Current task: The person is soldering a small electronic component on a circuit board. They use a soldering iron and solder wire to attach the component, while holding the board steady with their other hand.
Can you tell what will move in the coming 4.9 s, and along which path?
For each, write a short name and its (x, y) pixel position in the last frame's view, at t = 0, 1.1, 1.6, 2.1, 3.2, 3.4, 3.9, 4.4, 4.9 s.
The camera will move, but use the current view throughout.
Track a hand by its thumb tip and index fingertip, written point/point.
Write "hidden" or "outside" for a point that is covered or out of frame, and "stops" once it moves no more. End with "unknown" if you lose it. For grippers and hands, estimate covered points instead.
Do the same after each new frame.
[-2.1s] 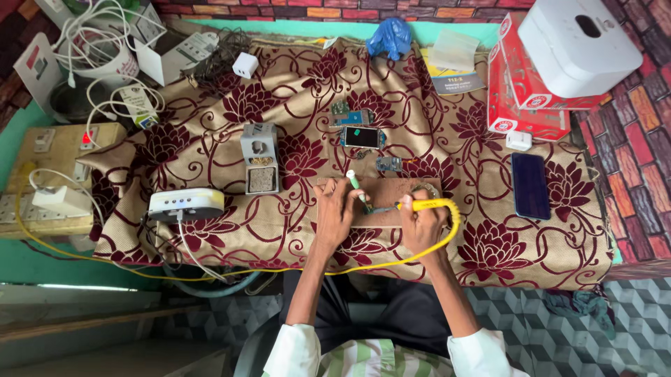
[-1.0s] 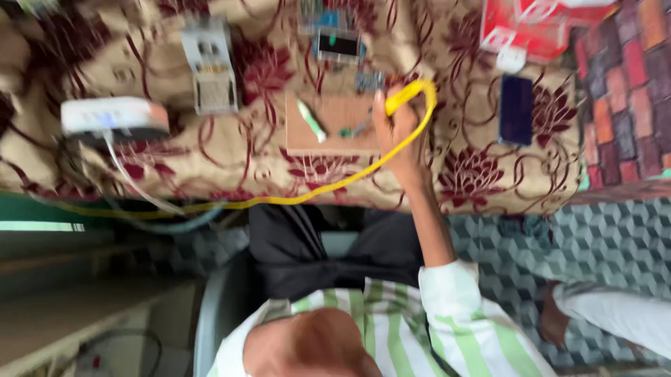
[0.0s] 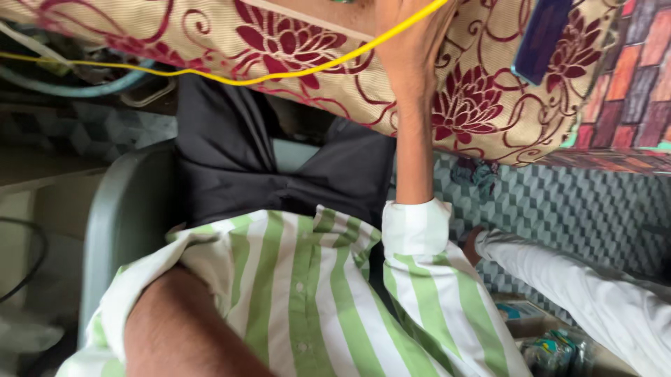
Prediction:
dark blue smartphone: (541, 40) (541, 40) (541, 40) (541, 40) (529, 45) (532, 42) (566, 28) (545, 35) (531, 48)
left hand: (252, 236)/(230, 189) (218, 85)/outside outside outside outside outside outside outside outside

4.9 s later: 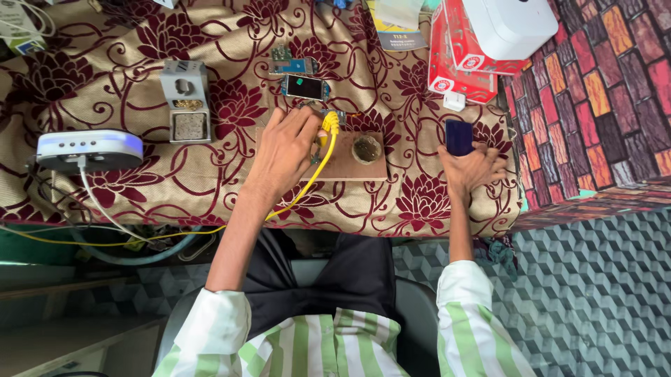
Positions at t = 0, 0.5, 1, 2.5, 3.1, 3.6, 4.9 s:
yellow soldering iron: (328, 128) (330, 128) (341, 144) (353, 156) (356, 155) (387, 182) (375, 171)
green and white pen-shaped tool: hidden hidden hidden (300, 134) (301, 140) (290, 147) (294, 146)
left hand: (311, 143)/(315, 129) (308, 144)/(319, 131) (288, 158)/(306, 133) (294, 142)/(301, 129) (292, 151)/(300, 135) (282, 155)/(291, 141) (295, 147)/(296, 133)
right hand: (444, 147)/(472, 147) (391, 161)/(409, 137) (337, 135)/(340, 130) (360, 145)/(364, 158) (370, 156)/(370, 151) (429, 188)/(410, 183) (415, 175)/(406, 175)

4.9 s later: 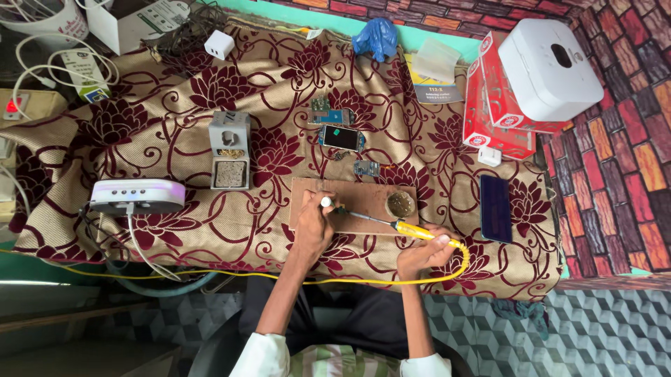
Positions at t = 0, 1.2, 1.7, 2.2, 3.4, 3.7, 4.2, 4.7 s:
yellow soldering iron: (405, 228) (389, 215) (376, 196) (376, 195) (389, 185) (393, 185) (376, 175) (369, 166)
left hand: (328, 203)/(331, 192) (330, 201)/(330, 193) (331, 201)/(331, 192) (329, 201)/(328, 196) (297, 212)/(313, 209) (313, 213)/(325, 197) (366, 184)/(390, 167) (378, 170)/(384, 157)
right hand: (446, 237)/(437, 235) (421, 211)/(414, 209) (388, 184)/(389, 187) (371, 185)/(377, 184) (380, 177)/(385, 189) (389, 174)/(395, 179) (369, 188)/(369, 173) (362, 184)/(373, 162)

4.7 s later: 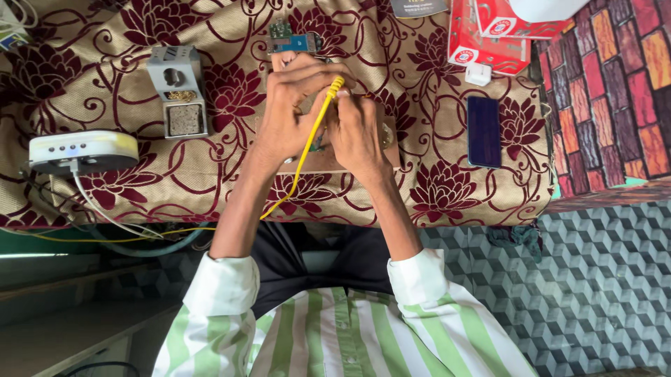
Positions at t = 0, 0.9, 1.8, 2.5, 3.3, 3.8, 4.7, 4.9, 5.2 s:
yellow soldering iron: (331, 94) (310, 112) (334, 123) (329, 121) (329, 110) (330, 113) (332, 114) (328, 112) (321, 108)
dark blue smartphone: (483, 131) (483, 131) (518, 154) (502, 160) (487, 159) (475, 157) (449, 154) (461, 139) (459, 137)
left hand: (336, 95)/(342, 79) (315, 110)/(320, 102) (339, 123)/(345, 112) (332, 112)/(339, 105) (334, 104)/(342, 89) (339, 99)/(336, 98) (336, 110)/(338, 107) (330, 107)/(335, 98) (320, 95)/(328, 92)
right hand: (331, 118)/(341, 91) (444, 122)/(467, 121) (508, 163)/(500, 138) (523, 156)/(493, 137) (509, 160)/(482, 140) (505, 152)/(464, 139) (487, 126)/(442, 137) (486, 120)/(463, 123) (516, 120)/(517, 141)

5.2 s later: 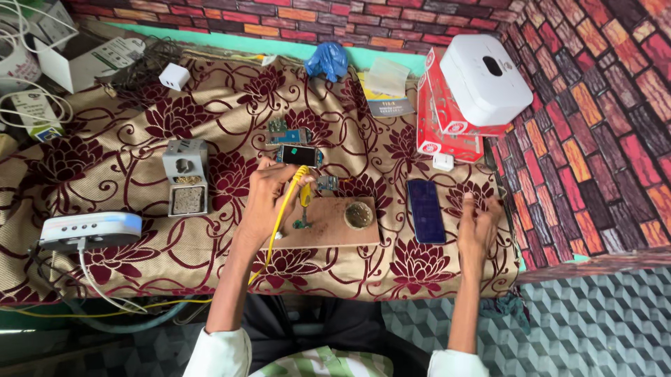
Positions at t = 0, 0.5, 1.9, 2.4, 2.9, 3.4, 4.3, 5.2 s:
yellow soldering iron: (305, 191) (310, 195) (336, 224) (340, 230) (335, 238) (343, 251) (388, 245) (405, 261)
green and white pen-shaped tool: (279, 232) hidden (267, 220) (277, 202) stops
left hand: (305, 181)/(311, 178) (310, 187)/(314, 179) (253, 243)/(264, 235) (266, 198)/(278, 202) (266, 201)/(279, 204) (267, 203)/(279, 204) (276, 204)/(280, 193) (279, 205)/(280, 192)
right hand: (466, 197)/(472, 213) (356, 221)/(359, 203) (344, 218)/(340, 220) (350, 226)/(346, 226) (340, 236)/(342, 234) (352, 254)/(357, 251) (397, 250)/(399, 250) (427, 266)/(412, 260)

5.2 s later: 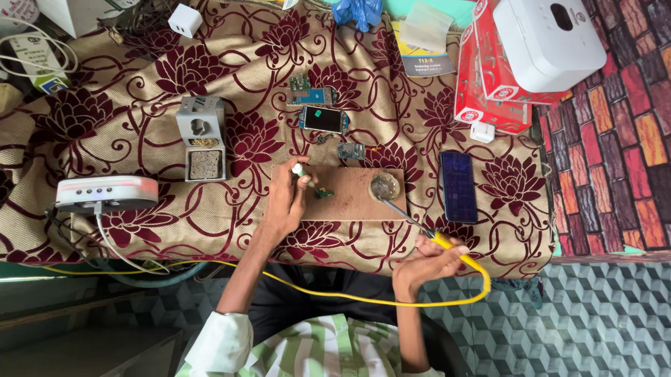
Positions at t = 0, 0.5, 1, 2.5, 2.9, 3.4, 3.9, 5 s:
yellow soldering iron: (439, 240) (389, 220) (386, 220) (369, 219) (351, 191) (351, 161) (357, 146) (427, 219)
green and white pen-shaped tool: (304, 175) (308, 174) (306, 171) (306, 169) (306, 165) (306, 167) (300, 166) (308, 190)
left hand: (305, 174)/(306, 158) (309, 174)/(308, 154) (307, 170)/(304, 144) (308, 171)/(304, 144) (308, 169)/(305, 140) (307, 171)/(306, 143) (302, 173)/(299, 145) (296, 194)/(306, 184)
right hand: (464, 249)/(447, 240) (412, 225)/(401, 222) (407, 224)/(397, 222) (381, 221)/(378, 222) (355, 184)/(360, 194) (339, 158)/(353, 166) (341, 154)/(357, 158) (446, 235)/(439, 215)

